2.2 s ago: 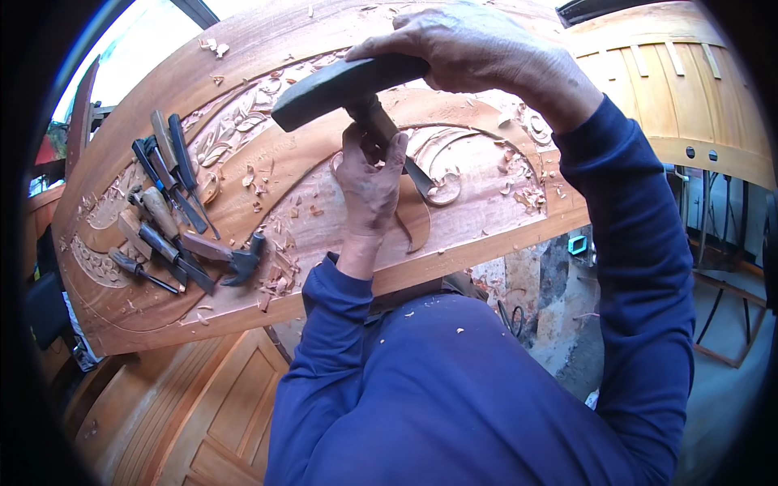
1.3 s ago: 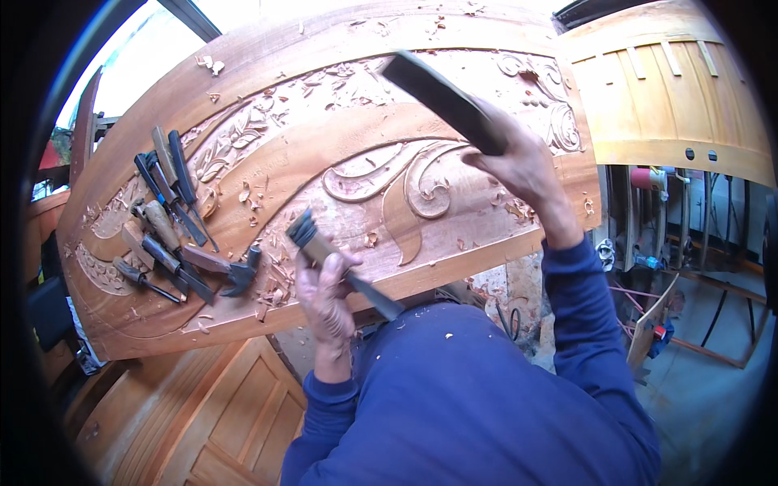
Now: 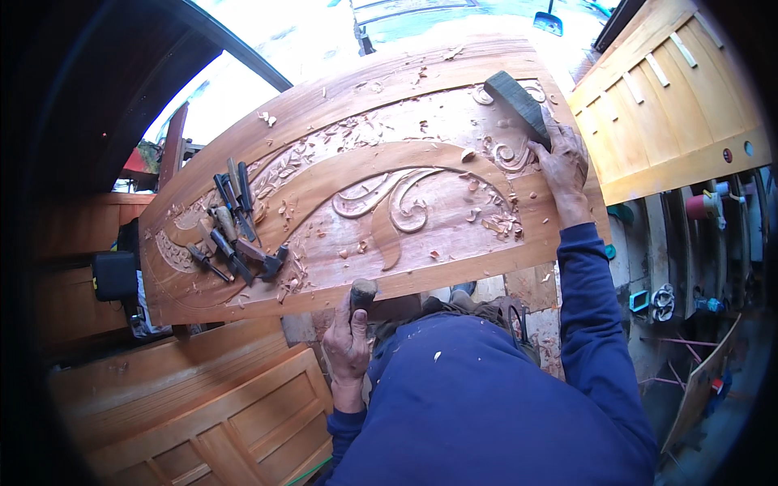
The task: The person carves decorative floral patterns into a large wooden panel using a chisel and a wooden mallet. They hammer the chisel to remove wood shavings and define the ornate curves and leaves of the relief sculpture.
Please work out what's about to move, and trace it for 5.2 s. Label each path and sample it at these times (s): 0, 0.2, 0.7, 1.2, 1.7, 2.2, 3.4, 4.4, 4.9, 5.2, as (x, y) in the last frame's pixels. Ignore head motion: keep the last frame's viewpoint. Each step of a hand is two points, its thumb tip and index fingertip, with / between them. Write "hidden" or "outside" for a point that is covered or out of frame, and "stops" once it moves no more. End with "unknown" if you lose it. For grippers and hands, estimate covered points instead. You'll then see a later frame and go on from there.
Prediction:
wide chisel with taped wooden handle: (360, 304) (372, 295) (514, 238) (490, 158) (486, 151) (474, 145) (466, 146) (462, 146) stops
left hand: (361, 310)/(353, 292) (375, 299)/(363, 275) (458, 239)/(468, 201) (380, 96)/(393, 92) (486, 86)/(520, 113) (491, 94)/(517, 113) (501, 107)/(513, 121) (495, 106)/(504, 122) (485, 102)/(495, 119) (495, 102)/(497, 112)
right hand: (531, 145)/(545, 109) (517, 144)/(542, 110) (561, 213)/(553, 193) (529, 132)/(536, 133) (520, 125)/(530, 127) (511, 116)/(520, 116) (502, 114)/(503, 111) (498, 117)/(501, 111) (503, 116)/(505, 109) (488, 113)/(487, 107)

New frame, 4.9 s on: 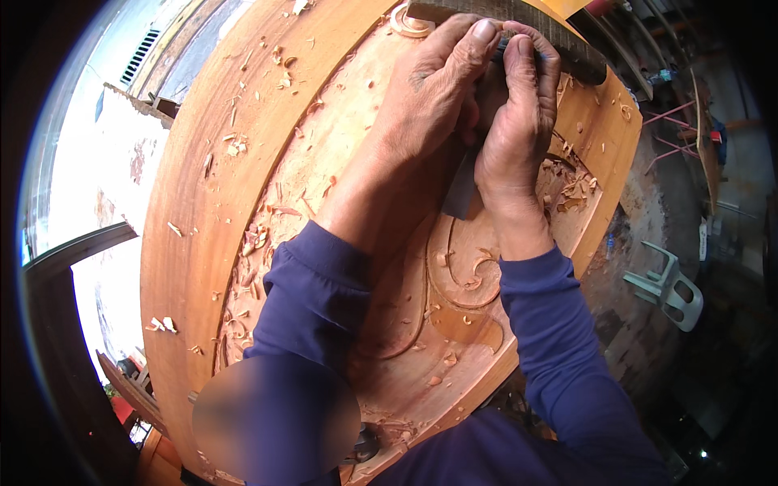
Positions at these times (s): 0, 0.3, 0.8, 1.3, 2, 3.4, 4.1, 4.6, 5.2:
wide chisel with taped wooden handle: (478, 128) (471, 132) (465, 139) (469, 141) (471, 150) (452, 156) (437, 171) (431, 183) (506, 116)
left hand: (489, 28)/(509, 50) (468, 20)/(478, 36) (449, 38)/(450, 57) (485, 23)/(500, 44) (474, 22)/(487, 35) (446, 38)/(459, 51) (423, 44)/(433, 64) (404, 50)/(418, 74) (427, 3)/(481, 17)
right hand: (530, 41)/(505, 25) (503, 48)/(476, 36) (493, 58)/(469, 58) (517, 58)/(491, 33) (516, 67)/(490, 41) (484, 66)/(452, 54) (461, 78)/(436, 84) (442, 79)/(403, 92) (570, 56)/(540, 48)

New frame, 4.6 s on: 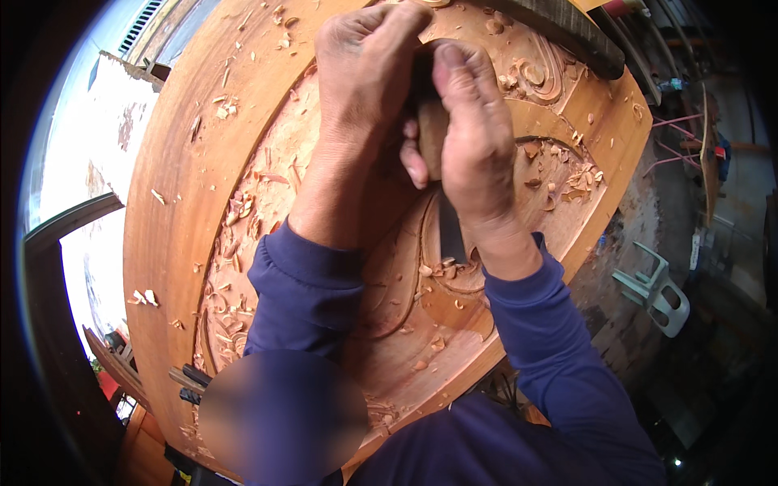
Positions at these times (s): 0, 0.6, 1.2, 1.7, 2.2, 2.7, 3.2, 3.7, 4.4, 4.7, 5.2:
wide chisel with taped wooden handle: (435, 158) (520, 96) (500, 108) (489, 112) (484, 115) (475, 130) (526, 97) (466, 119) (458, 126) (436, 153) (422, 164)
left hand: (419, 16)/(431, 43) outside (530, 23)/(540, 28) (508, 24)/(509, 36) (508, 17)/(497, 36) (480, 3)/(473, 23) outside (472, 6)/(478, 24) (478, 10)/(476, 29) (449, 23)/(458, 41) outside
right hand: (459, 48)/(414, 58) (595, 46)/(563, 34) (565, 42)/(537, 34) (555, 42)/(510, 22) (547, 32)/(510, 22) (517, 41)/(473, 52) (601, 47)/(564, 34) (518, 29)/(481, 21) (509, 36)/(466, 31) (485, 55)/(436, 62) (447, 54)/(397, 59)

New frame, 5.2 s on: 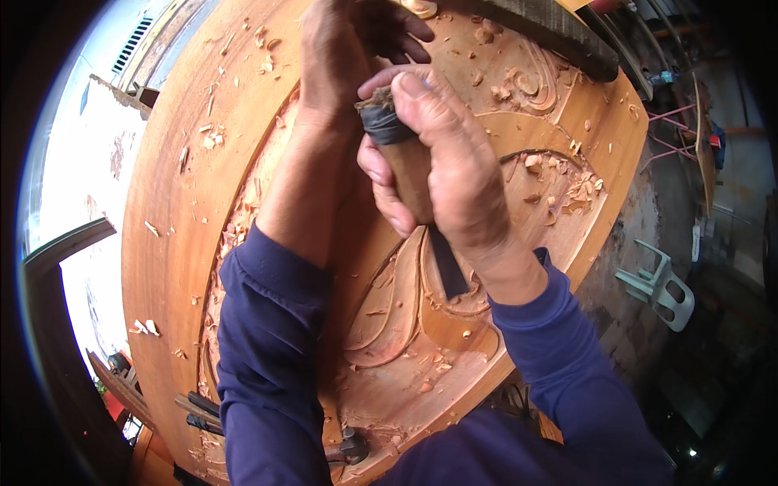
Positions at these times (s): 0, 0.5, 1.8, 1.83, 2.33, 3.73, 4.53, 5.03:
dark wooden block mallet: (529, 17) (529, 17) (529, 17) (529, 17) (529, 17) outside (616, 19) (516, 47)
wide chisel with taped wooden handle: (416, 188) (507, 100) (622, 276) (619, 295) (601, 344) (469, 470) (498, 257) (496, 264)
left hand: outside outside (482, 390)/(485, 390) (512, 391)/(523, 390) (584, 357)/(590, 334) (499, 449)/(446, 462) (540, 200)/(481, 220) (538, 208)/(471, 228)
right hand: (435, 68)/(383, 76) (537, 10)/(495, 10) (649, 281)/(666, 245) (643, 297)/(663, 262) (611, 355)/(612, 299) (573, 34)/(543, 2) (621, 80)/(598, 28) (561, 131)/(517, 51)

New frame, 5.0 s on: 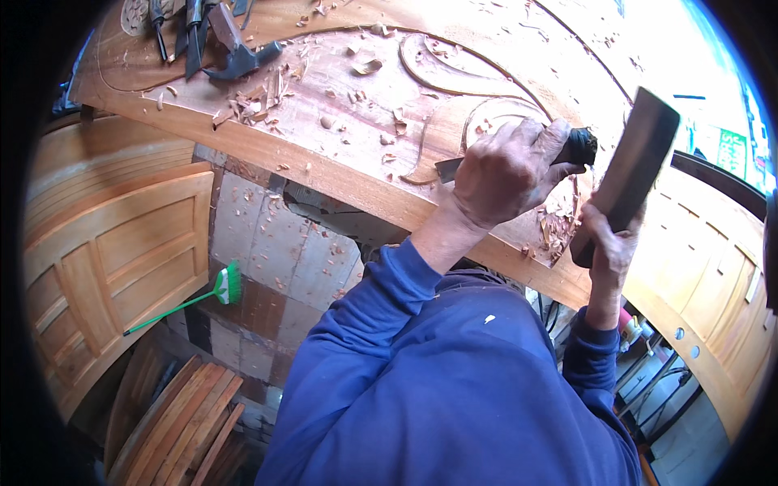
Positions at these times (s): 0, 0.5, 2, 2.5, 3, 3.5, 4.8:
dark wooden block mallet: (628, 173) (602, 173) (619, 260) (570, 247) (595, 279) (568, 267) (597, 287)
wide chisel with taped wooden handle: (520, 158) (518, 159) (513, 188) (510, 201) (511, 205) (496, 213) (498, 214)
left hand: (574, 175)/(564, 124) (569, 178)/(558, 129) (552, 217)/(554, 171) (543, 234)/(548, 188) (539, 240)/(547, 195) (528, 253)/(546, 209) (533, 260)/(550, 218)
right hand: (588, 212)/(624, 176) (574, 219)/(614, 177) (561, 260)/(595, 246) (526, 271)/(571, 253) (534, 276)/(577, 265) (517, 284)/(563, 272) (561, 287)/(583, 282)

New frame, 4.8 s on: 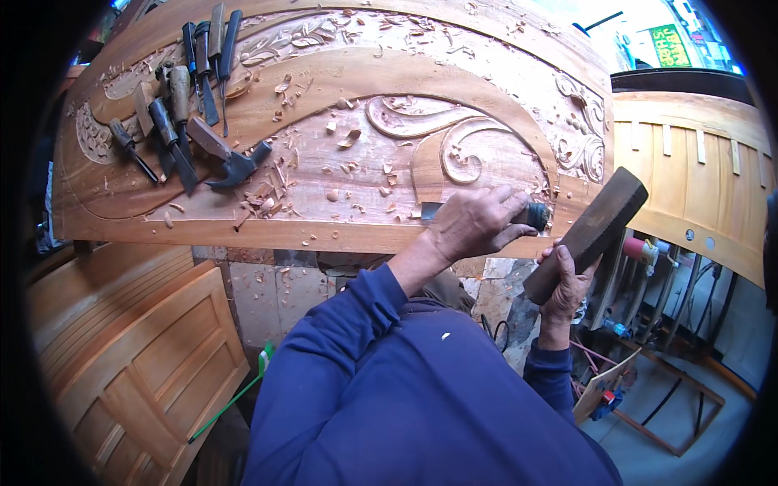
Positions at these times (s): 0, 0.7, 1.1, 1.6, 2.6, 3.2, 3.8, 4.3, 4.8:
dark wooden block mallet: (591, 233) (554, 178) (556, 173) (561, 180) stops
wide chisel with taped wooden handle: (489, 214) (331, 254) (309, 196) (302, 181) (290, 165) stops
left hand: (530, 237)/(529, 199) (366, 255)/(348, 219) (321, 200)/(314, 166) (316, 186)/(305, 161) (314, 162)/(291, 145) (316, 159)/(291, 142) (316, 159)/(290, 139) (315, 159)/(291, 137) (310, 164)/(291, 144)
right hand: (561, 247)/(577, 235) (546, 213)/(582, 180) (545, 211)/(593, 185) (456, 367)/(475, 333) (454, 422)/(459, 395) (459, 421)/(460, 392) (459, 421)/(458, 392) stops

